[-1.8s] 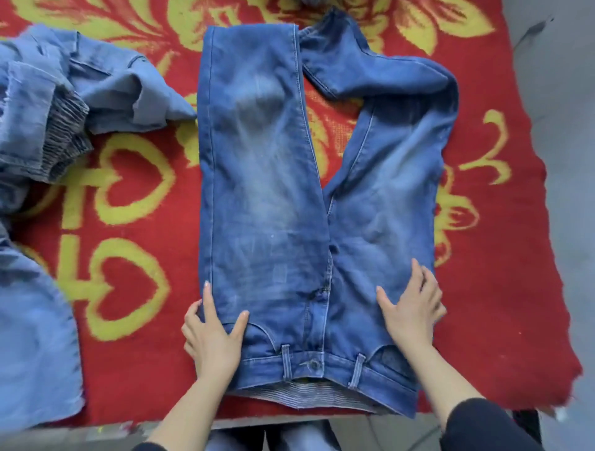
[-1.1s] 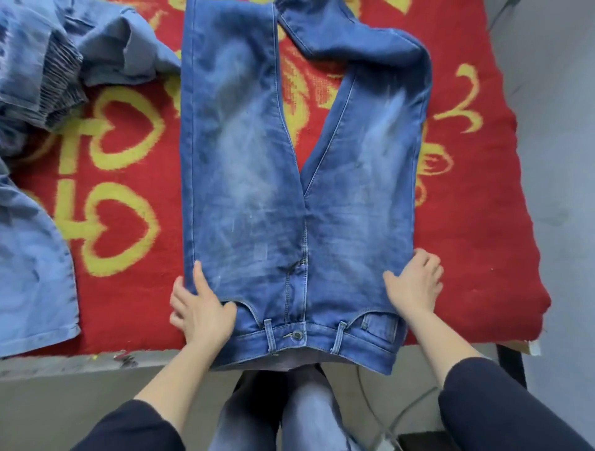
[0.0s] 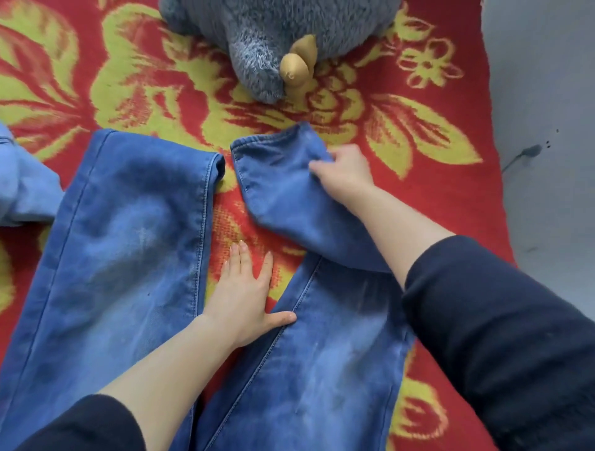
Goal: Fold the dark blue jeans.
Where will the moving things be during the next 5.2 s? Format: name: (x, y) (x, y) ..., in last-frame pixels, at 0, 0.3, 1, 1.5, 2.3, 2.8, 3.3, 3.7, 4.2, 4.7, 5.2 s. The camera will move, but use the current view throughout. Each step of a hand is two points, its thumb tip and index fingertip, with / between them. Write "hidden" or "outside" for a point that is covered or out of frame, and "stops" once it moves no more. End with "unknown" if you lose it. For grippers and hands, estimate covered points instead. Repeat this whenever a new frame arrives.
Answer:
dark blue jeans: (307, 363) (298, 360) (153, 381) outside (209, 440) (211, 442) outside outside (40, 441) (74, 447) (132, 397)
left hand: (297, 313)/(266, 247) (298, 312)/(267, 246) (102, 199)/(64, 174) (81, 269)/(85, 267) (192, 394)/(183, 339) outside outside outside outside outside (89, 333)/(92, 323)
right hand: (316, 163)/(322, 169) (396, 132)/(434, 110) (172, 177)/(175, 169) (130, 261)/(143, 278) (338, 336)/(348, 317) (370, 437)/(388, 423) (341, 450)/(356, 448) outside outside outside (233, 225)/(244, 232)

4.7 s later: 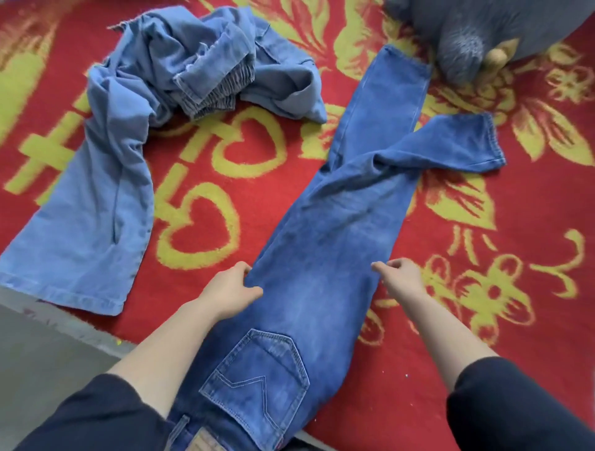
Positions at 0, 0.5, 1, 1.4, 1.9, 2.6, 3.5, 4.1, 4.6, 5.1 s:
dark blue jeans: (335, 242) (345, 237) (357, 208) (351, 212) (350, 214) (337, 231) (320, 253) (303, 347) (312, 350) (357, 200)
left hand: (259, 289)/(253, 280) (338, 189)/(332, 186) (339, 175)/(336, 179) (341, 173)/(339, 179) (339, 169)/(338, 177) (322, 156)/(326, 165) (200, 399)/(196, 396) outside (265, 250)/(280, 282) (357, 47)/(360, 69)
right hand: (372, 264)/(378, 272) (432, 152)/(427, 162) (410, 40)/(408, 48) (375, 88)/(394, 89) (363, 80)/(376, 81) (358, 152)/(370, 129) (272, 410)/(304, 415) outside (403, 351)/(382, 344) (430, 141)/(433, 139)

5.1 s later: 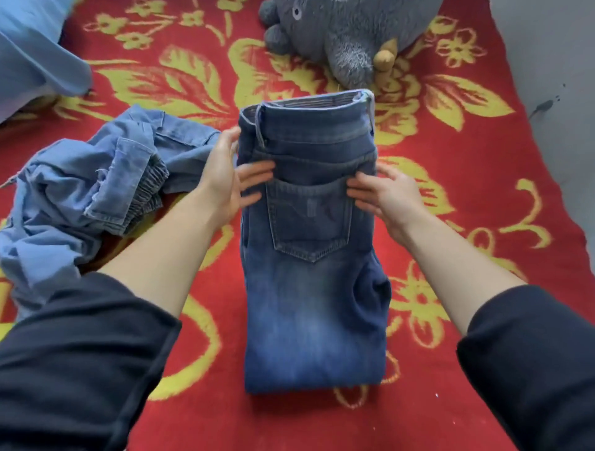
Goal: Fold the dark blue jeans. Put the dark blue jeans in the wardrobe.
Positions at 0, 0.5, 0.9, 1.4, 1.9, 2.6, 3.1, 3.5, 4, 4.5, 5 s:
dark blue jeans: (311, 260) (309, 250) (311, 253) (348, 438) (342, 361) (342, 380) outside hidden hidden hidden hidden
left hand: (244, 130)/(259, 138) (305, 385)/(291, 328) (285, 359)/(291, 327) outside (304, 293)/(300, 285) (309, 329)/(298, 320) outside unknown
right hand: (354, 178)/(356, 172) (332, 394)/(332, 327) (349, 350)/(335, 331) outside (361, 296)/(377, 296) (346, 334)/(343, 283) outside outside unknown

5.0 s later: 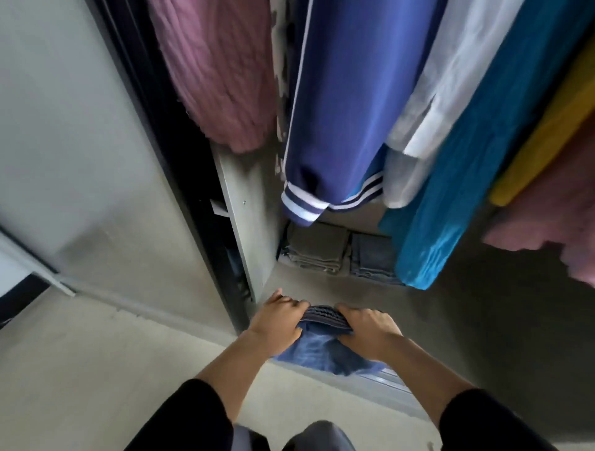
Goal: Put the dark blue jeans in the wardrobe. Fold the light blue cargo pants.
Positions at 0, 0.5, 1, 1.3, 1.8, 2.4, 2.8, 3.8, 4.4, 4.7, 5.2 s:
dark blue jeans: (323, 344) (303, 298) (302, 294) (300, 297) (302, 280) (302, 280) hidden hidden hidden hidden hidden
left hand: (298, 322)/(304, 305) (282, 327)/(287, 319) (272, 318)/(283, 306) (281, 334)/(284, 311) (351, 300)/(360, 286) unknown
right hand: (339, 330)/(335, 310) (315, 329)/(309, 309) (316, 333)/(304, 308) (309, 335)/(312, 308) (407, 321)/(427, 280) unknown

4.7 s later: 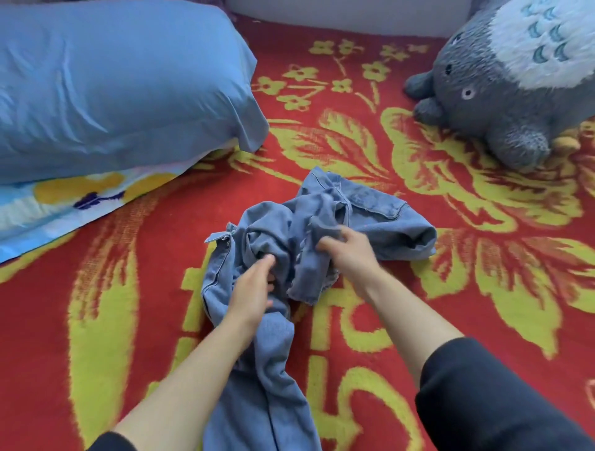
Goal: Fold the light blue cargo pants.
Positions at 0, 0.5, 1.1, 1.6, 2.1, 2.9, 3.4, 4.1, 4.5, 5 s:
light blue cargo pants: (288, 260) (272, 304) (256, 305) (267, 331) (323, 434) hidden (541, 102) hidden (465, 199) (402, 426)
left hand: (273, 256)/(284, 263) (193, 348)/(189, 340) (224, 411)/(151, 361) outside/(112, 401) outside unknown
right hand: (319, 247)/(316, 242) (317, 372)/(293, 335) (310, 340)/(303, 288) (392, 414)/(390, 387) unknown

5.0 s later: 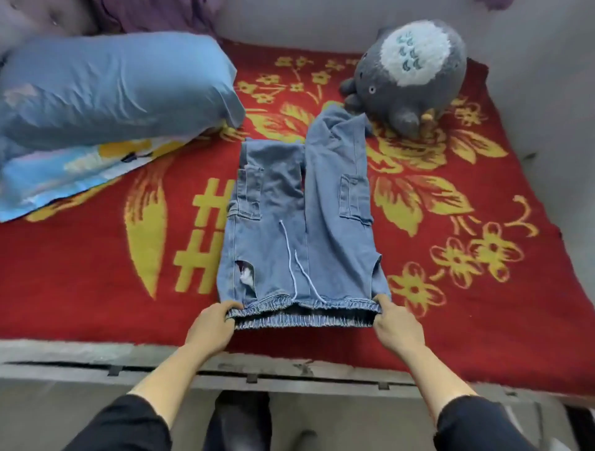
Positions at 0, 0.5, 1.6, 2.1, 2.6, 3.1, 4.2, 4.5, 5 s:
light blue cargo pants: (302, 228) (306, 276) (295, 219) (291, 201) (293, 215) (302, 215) (313, 246) (311, 246) (273, 229)
left hand: (226, 321)/(244, 307) (250, 392)/(246, 377) (249, 173)/(234, 164) (254, 131)/(253, 132) (276, 171)/(269, 153) (314, 201)/(306, 184) (367, 306)/(351, 271) (350, 304)/(359, 296) (237, 307)/(239, 308)
right hand: (386, 316)/(376, 299) (364, 386)/(373, 376) (296, 159)/(300, 157) (298, 129)/(304, 133) (300, 162)/(308, 150) (346, 206)/(352, 195) (367, 229)/(370, 226) (361, 212)/(363, 211) (279, 259)/(279, 261)

